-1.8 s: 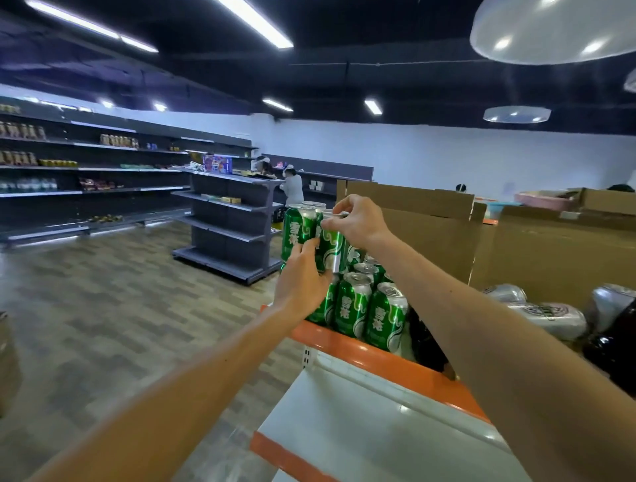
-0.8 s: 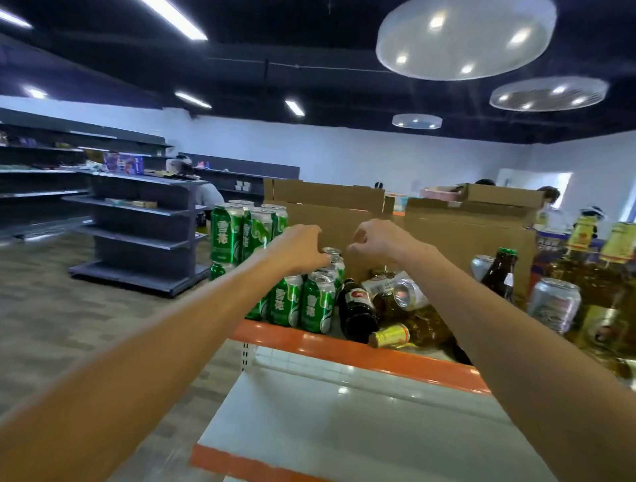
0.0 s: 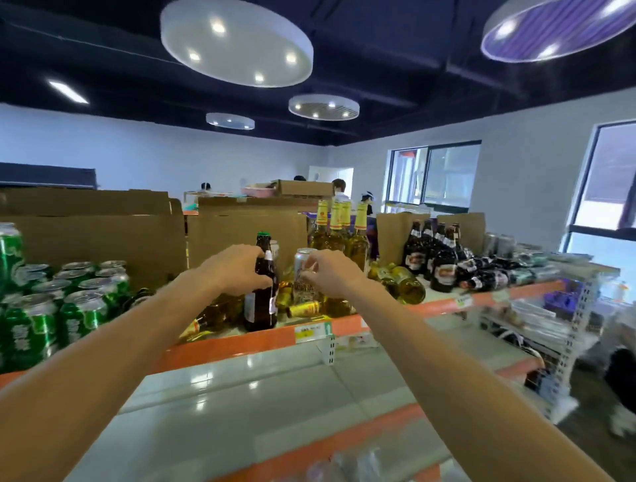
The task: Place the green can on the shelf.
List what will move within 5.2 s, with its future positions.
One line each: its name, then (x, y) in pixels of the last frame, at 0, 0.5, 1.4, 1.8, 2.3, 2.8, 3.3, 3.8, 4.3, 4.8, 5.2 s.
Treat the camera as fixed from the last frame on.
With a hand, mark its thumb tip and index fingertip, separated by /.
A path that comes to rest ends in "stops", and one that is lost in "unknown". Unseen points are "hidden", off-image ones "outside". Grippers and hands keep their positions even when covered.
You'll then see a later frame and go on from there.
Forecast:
green beer can: hidden (534, 259) (534, 259) (534, 259) (534, 259) (534, 259) (538, 258) (524, 248) (492, 235) (476, 238) (476, 240)
left hand: (272, 279)/(264, 259) (469, 315)/(451, 299) (498, 273)/(483, 259) (509, 272)/(496, 259) (544, 268)/(533, 258) (537, 258)/(525, 252) (542, 262)/(529, 254) (533, 252)/(515, 242) (503, 235)/(489, 229) (490, 238)/(472, 233) (488, 239)/(474, 234)
right hand: (302, 272)/(306, 269) (477, 310)/(475, 303) (500, 281)/(497, 278) (509, 275)/(506, 273) (567, 271)/(562, 267) (551, 258)/(547, 253) (540, 250)/(548, 256) (526, 236)/(527, 232) (500, 214)/(493, 217) (463, 250)/(467, 255) (461, 231)/(459, 238)

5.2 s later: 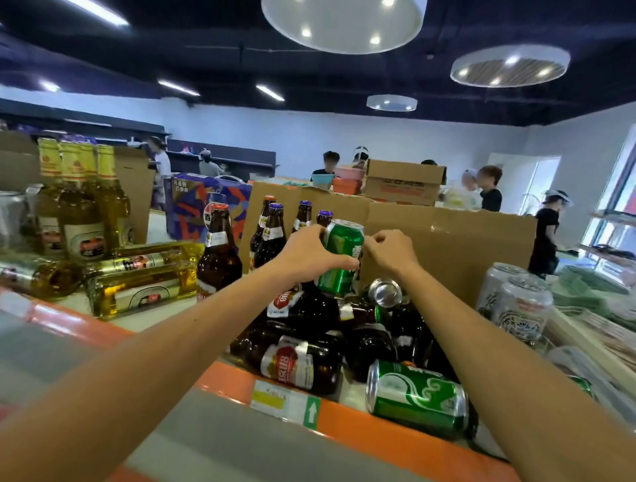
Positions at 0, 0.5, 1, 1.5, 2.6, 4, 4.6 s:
green beer can: (341, 257) (264, 237) outside outside outside outside outside
left hand: (358, 262)/(336, 242) (287, 230)/(271, 219) outside outside outside outside outside
right hand: (365, 236)/(365, 252) (245, 190)/(269, 180) outside outside outside outside outside

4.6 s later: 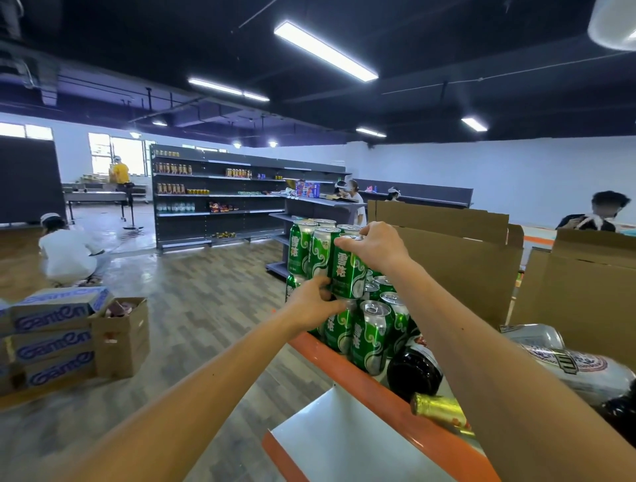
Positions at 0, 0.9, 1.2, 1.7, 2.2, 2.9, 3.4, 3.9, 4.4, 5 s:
left hand: (352, 305)/(335, 280) (465, 395)/(457, 347) outside unknown
right hand: (335, 238)/(362, 245) (473, 378)/(488, 364) outside unknown

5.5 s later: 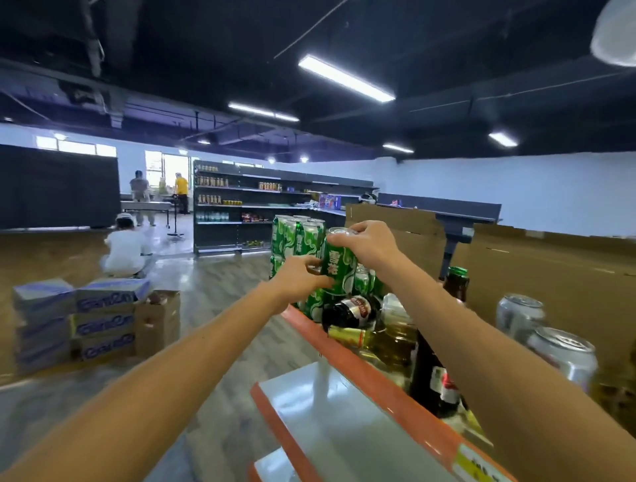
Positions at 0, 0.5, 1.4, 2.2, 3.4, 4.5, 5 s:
green beer can: (339, 261) (341, 241) (329, 244) stops
left hand: (334, 282)/(327, 265) (338, 261)/(336, 255) (351, 287)/(343, 278) (340, 283)/(333, 280) (461, 474)/(476, 441) unknown
right hand: (325, 234)/(345, 246) (332, 221)/(348, 232) (320, 223)/(333, 230) (323, 221)/(341, 224) (502, 474)/(537, 478) unknown

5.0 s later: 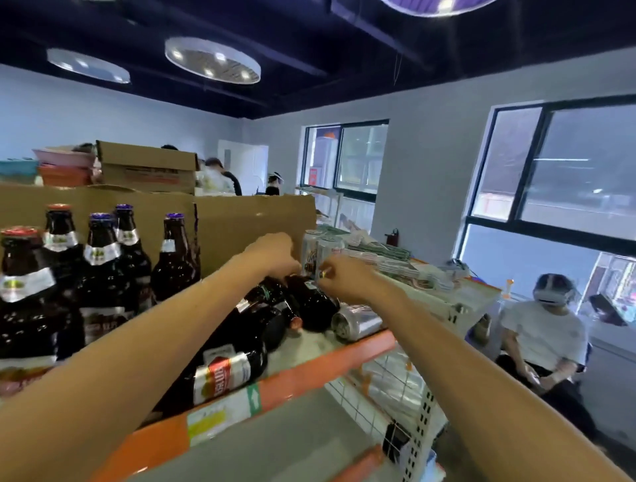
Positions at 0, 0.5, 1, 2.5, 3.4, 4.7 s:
left hand: (300, 266)/(290, 258) (238, 273)/(235, 277) (234, 283)/(227, 282) unknown
right hand: (317, 283)/(318, 270) (239, 264)/(241, 269) (223, 271)/(231, 274) unknown

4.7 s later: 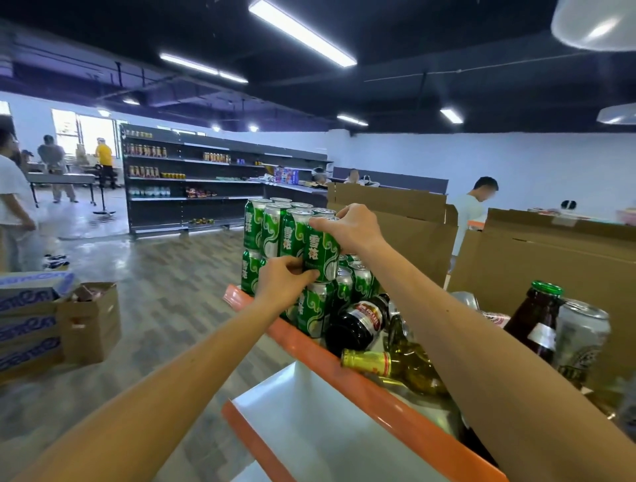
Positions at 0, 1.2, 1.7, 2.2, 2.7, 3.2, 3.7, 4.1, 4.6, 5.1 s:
left hand: (315, 274)/(308, 266) (326, 286)/(316, 285) (323, 284)/(308, 283) (333, 280)/(327, 257) unknown
right hand: (307, 218)/(337, 232) (311, 221)/(338, 219) (307, 222)/(337, 221) (354, 243)/(370, 241) unknown

